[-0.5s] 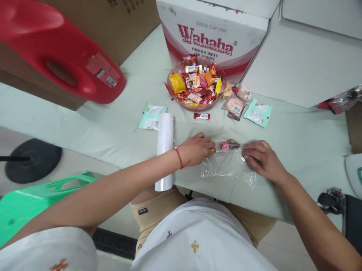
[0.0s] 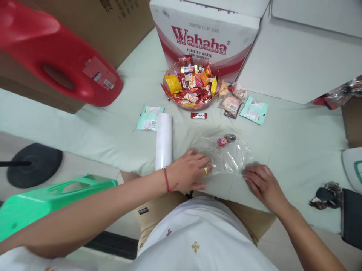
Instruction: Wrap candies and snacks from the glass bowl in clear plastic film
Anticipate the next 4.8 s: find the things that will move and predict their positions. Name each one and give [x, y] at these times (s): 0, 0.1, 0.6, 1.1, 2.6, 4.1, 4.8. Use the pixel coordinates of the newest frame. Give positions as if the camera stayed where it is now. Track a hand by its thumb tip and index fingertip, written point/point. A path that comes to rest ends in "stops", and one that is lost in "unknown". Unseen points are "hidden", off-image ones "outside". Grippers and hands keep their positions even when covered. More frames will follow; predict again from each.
clear plastic film sheet: [226, 154] [226, 153] [230, 149] [231, 146] [232, 140] [232, 153] [233, 149]
small red and dark candy: [226, 140] [226, 140] [226, 140] [226, 140] [229, 139] [229, 156] [228, 155]
left hand: [206, 183]/[209, 170] [204, 175]/[203, 171] [221, 182]/[218, 166] [206, 143]/[205, 144] [227, 145]/[232, 134] [227, 183]/[235, 166] [228, 157]/[229, 151]
right hand: [247, 179]/[241, 174] [250, 176]/[245, 173] [257, 156]/[255, 156] [258, 139]/[256, 138] [236, 145]/[232, 131] [232, 171]/[229, 169] [245, 137]/[246, 138]

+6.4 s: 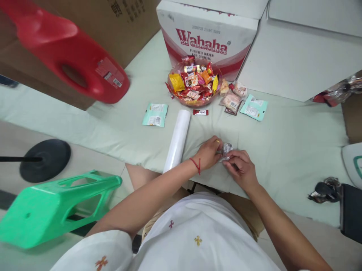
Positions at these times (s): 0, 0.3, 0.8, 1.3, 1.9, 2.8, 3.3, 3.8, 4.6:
roll of plastic film: [178, 142] [178, 142] [178, 142] [178, 142] [178, 142] [178, 142] [178, 142] [178, 142] [202, 160]
clear plastic film sheet: [226, 151] [227, 151] [229, 150] [229, 149] [227, 156] [223, 159] [292, 152] hidden hidden
small red and dark candy: [226, 150] [227, 150] [229, 150] [229, 149] [227, 156] [223, 159] [292, 152] hidden hidden
left hand: [219, 155]/[222, 152] [220, 155]/[220, 156] [221, 156]/[221, 156] [211, 150]/[216, 153] [230, 143]/[228, 151] [223, 157]/[224, 159] [210, 173]/[211, 179] [181, 173]/[188, 174] [199, 181]/[193, 170]
right hand: [227, 162]/[229, 166] [228, 161]/[229, 160] [233, 158]/[237, 161] [228, 156]/[235, 145] [222, 165]/[230, 146] [223, 162]/[221, 154] [291, 144]/[297, 149] unknown

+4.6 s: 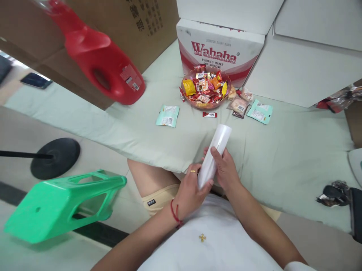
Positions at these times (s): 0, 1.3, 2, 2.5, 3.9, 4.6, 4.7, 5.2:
roll of plastic film: [214, 157] [232, 159] [230, 160] [234, 163] [235, 164] [231, 161] [230, 161] [225, 163]
left hand: [210, 177]/[204, 167] [230, 187]/[221, 181] [222, 187]/[216, 178] [221, 189]/[215, 178] [221, 190]/[214, 180] [221, 187]/[212, 179] [220, 181]/[213, 179] [213, 172]/[216, 174]
right hand: [213, 147]/[212, 147] [242, 153]/[233, 150] [242, 152]/[235, 153] [241, 157]/[238, 153] [260, 148]/[248, 142] [257, 146]/[247, 145] [247, 148]/[239, 149] [229, 155]/[225, 153]

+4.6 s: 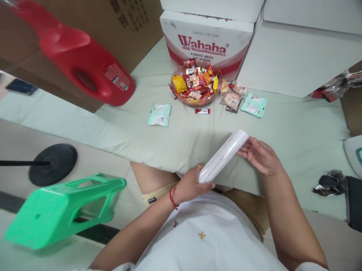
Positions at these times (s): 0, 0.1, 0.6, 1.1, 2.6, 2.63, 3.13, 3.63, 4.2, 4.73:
roll of plastic film: [223, 157] [222, 157] [217, 159] [217, 156] [212, 149] [212, 150] [209, 145] [210, 146] [209, 146] [217, 149]
clear plastic film sheet: hidden hidden hidden hidden hidden hidden hidden [219, 166] [220, 152] [227, 139]
left hand: [215, 184]/[207, 176] [214, 178]/[207, 177] [205, 170]/[210, 171] [205, 168]/[212, 163] [202, 160]/[211, 161] [203, 160]/[211, 161] [199, 159]/[209, 163] [201, 158]/[208, 164] [202, 158]/[210, 164] [210, 164]/[216, 161]
right hand: [249, 140]/[240, 140] [239, 143]/[232, 144] [221, 152]/[218, 150] [215, 156]/[210, 154] [206, 176]/[206, 155] [205, 176]/[206, 155] [203, 182]/[203, 158] [224, 164]/[222, 166] [222, 157]/[224, 169] [228, 136]/[223, 145]

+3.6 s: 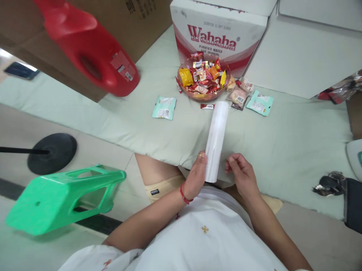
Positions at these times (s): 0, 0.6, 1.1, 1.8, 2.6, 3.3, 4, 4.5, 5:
roll of plastic film: [216, 142] [215, 141] [223, 145] [221, 145] [211, 151] [209, 154] [208, 158] [197, 146] [199, 142]
clear plastic film sheet: [224, 162] [225, 148] [232, 135] [233, 145] [235, 149] [255, 152] [267, 159] [249, 155] [242, 149]
left hand: [207, 153]/[213, 159] [208, 152]/[215, 159] [216, 159]/[220, 157] [224, 164]/[221, 157] [215, 145]/[215, 143] [206, 145]/[215, 145] [215, 149]/[214, 148] [207, 138]/[198, 138] [208, 139]/[198, 134]
right hand: [230, 159]/[227, 162] [228, 152]/[228, 165] [234, 133]/[229, 141] [232, 130]/[232, 137] [242, 134]/[242, 140] [281, 144]/[283, 146] [307, 151]/[311, 152] [283, 141]/[283, 143] [272, 140]/[273, 144]

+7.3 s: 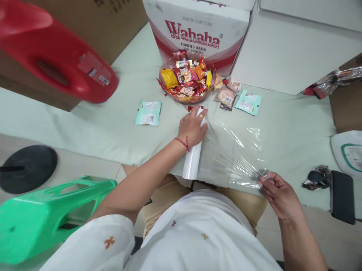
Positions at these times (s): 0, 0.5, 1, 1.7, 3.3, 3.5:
roll of plastic film: [195, 145] [194, 146] [195, 145] [194, 144] [174, 140] [166, 143]
clear plastic film sheet: [235, 153] [236, 153] [235, 152] [235, 153] [271, 176] [259, 173]
left hand: [205, 124]/[206, 110] [206, 125]/[207, 111] [207, 121]/[207, 111] [206, 117]/[206, 108] [184, 111]/[184, 108] [177, 116]/[176, 112]
right hand: [262, 177]/[265, 178] [278, 149]/[280, 149] [234, 122]/[233, 123] [239, 122]/[245, 129] [291, 161]/[291, 166] [281, 154]/[278, 156]

